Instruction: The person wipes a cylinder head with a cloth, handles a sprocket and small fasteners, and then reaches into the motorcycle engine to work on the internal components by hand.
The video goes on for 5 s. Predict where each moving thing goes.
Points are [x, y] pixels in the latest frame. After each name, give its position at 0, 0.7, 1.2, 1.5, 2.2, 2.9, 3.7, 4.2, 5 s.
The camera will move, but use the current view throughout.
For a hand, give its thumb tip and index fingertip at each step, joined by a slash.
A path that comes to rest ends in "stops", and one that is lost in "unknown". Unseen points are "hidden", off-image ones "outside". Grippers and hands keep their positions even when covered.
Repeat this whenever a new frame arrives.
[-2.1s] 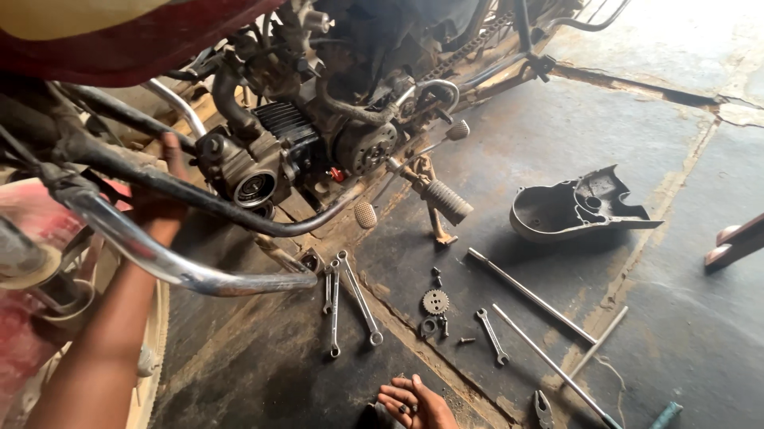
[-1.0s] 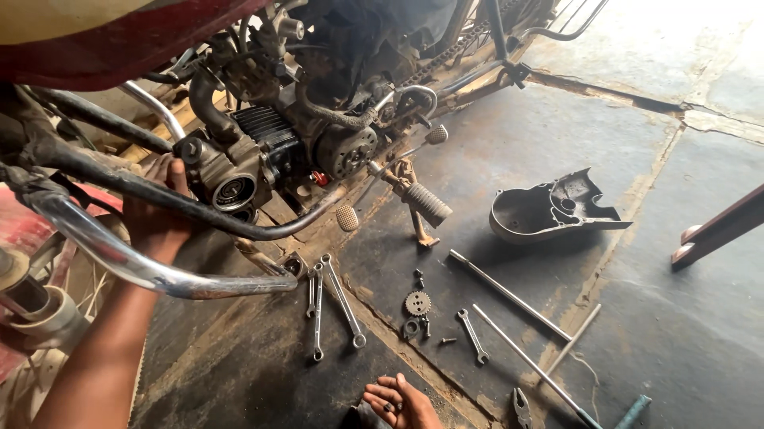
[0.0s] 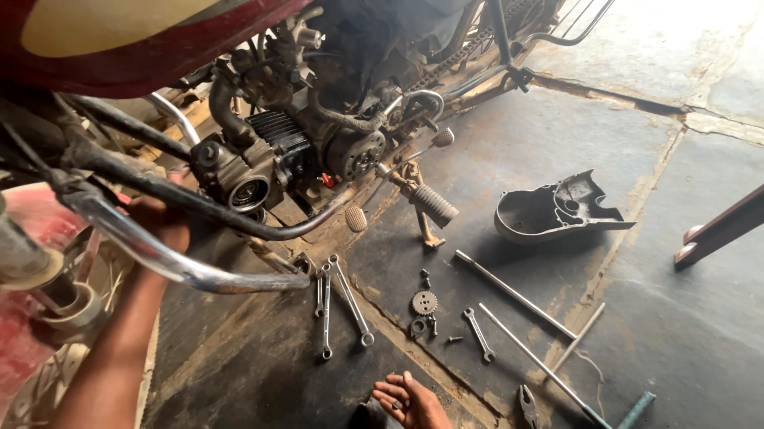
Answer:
left hand: [167, 193]/[178, 182] [390, 414]/[392, 392] [301, 335]/[301, 326] [252, 261]/[252, 253] [202, 185]/[208, 185] [202, 186]/[208, 182] [211, 189]/[213, 195] [206, 187]/[208, 212] [207, 186]/[212, 187]
right hand: [407, 373]/[389, 379] [416, 369]/[376, 374] [438, 381]/[425, 383] [422, 309]/[417, 323] [276, 187]/[283, 181] [223, 186]/[211, 177] [218, 199]/[204, 187] [224, 194]/[208, 183] [222, 196]/[210, 184]

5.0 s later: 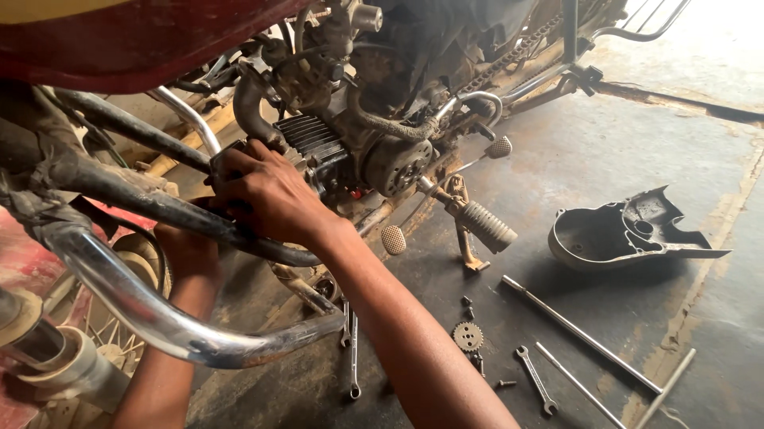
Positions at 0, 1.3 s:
left hand: [208, 199]/[214, 199] [172, 197]/[204, 196]

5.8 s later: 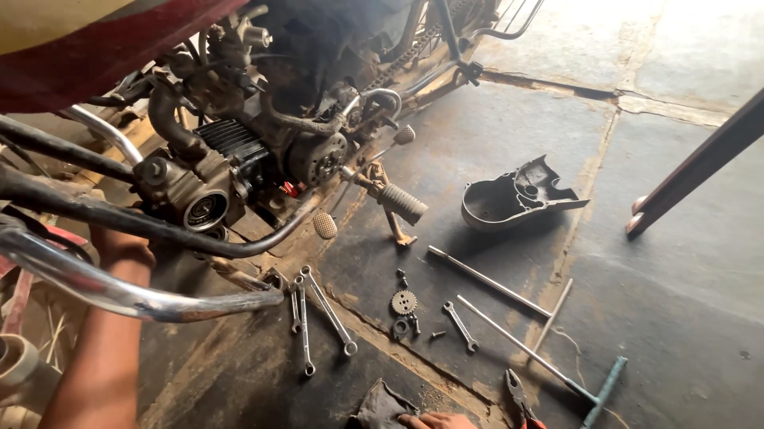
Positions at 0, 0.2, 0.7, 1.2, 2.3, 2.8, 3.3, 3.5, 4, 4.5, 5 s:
left hand: [108, 199]/[118, 195] [115, 203]/[125, 202] [125, 207]/[131, 212] [134, 212]/[142, 214] [136, 239]/[159, 228] [131, 239]/[149, 218] [147, 226]/[153, 223] [154, 227]/[154, 222] [156, 228]/[159, 222] [148, 229]/[156, 224] [133, 233]/[157, 225]
right hand: outside/[401, 415] outside/[405, 412] outside/[405, 417] outside/[407, 425] [158, 238]/[147, 223] [158, 232]/[152, 221] [153, 230]/[154, 220] [157, 231]/[143, 218] [163, 226]/[155, 221] [152, 223]/[165, 219] [160, 223]/[164, 219]

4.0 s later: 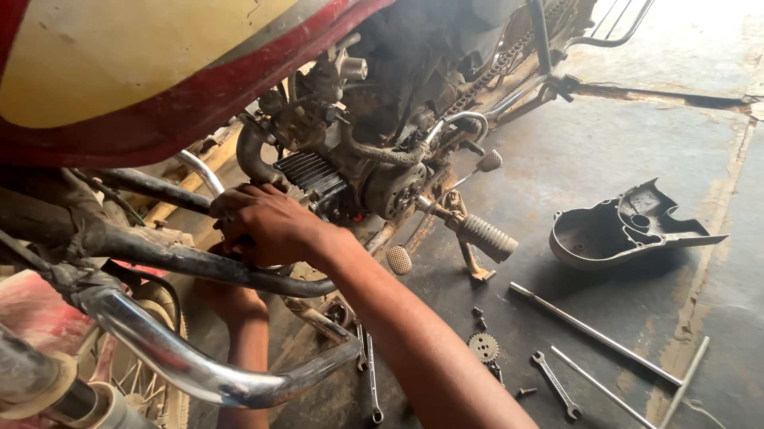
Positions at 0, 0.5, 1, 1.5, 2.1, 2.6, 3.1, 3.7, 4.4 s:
left hand: [227, 251]/[230, 245] [220, 252]/[228, 247] [207, 255]/[228, 248] [209, 252]/[221, 237] [210, 245]/[224, 232] [214, 256]/[226, 241] [215, 253]/[225, 227] [211, 258]/[218, 235] [216, 256]/[218, 244]
right hand: [237, 254]/[230, 249] [227, 250]/[239, 246] [235, 250]/[238, 246] [226, 248]/[234, 242] [239, 249]/[237, 239] [237, 246]/[228, 230] [226, 232]/[212, 221] [226, 230]/[211, 220] [217, 227]/[211, 214]

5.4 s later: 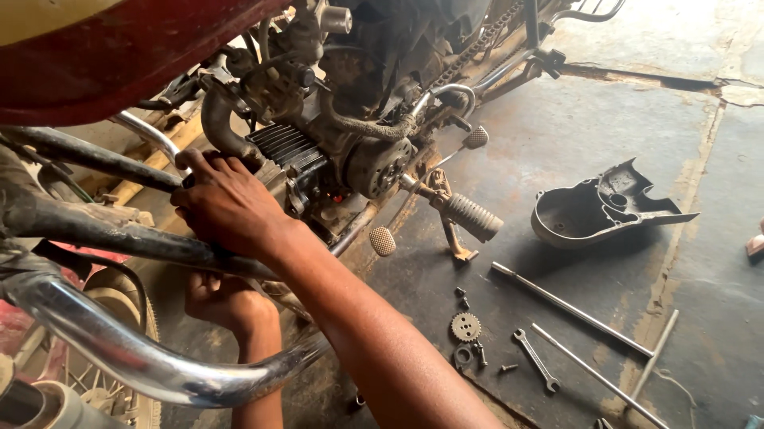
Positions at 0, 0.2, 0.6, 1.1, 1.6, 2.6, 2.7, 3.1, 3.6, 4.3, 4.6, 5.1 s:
left hand: [198, 267]/[208, 282] [208, 261]/[212, 273] [209, 262]/[216, 258] [211, 255]/[211, 252] [217, 258]/[219, 258] [210, 259]/[211, 259] [214, 257]/[211, 250] [226, 258]/[223, 263] [224, 248]/[213, 234] [224, 253]/[217, 236] [226, 250]/[227, 256] [223, 257]/[220, 249]
right hand: [180, 211]/[179, 206] [181, 216]/[175, 206] [216, 242]/[203, 232] [208, 230]/[210, 223] [181, 211]/[155, 180] [196, 203]/[175, 196] [196, 208]/[179, 204] [197, 208]/[188, 209] [211, 224]/[217, 218] [212, 226]/[220, 223] [225, 227]/[225, 227] [215, 224]/[227, 226]

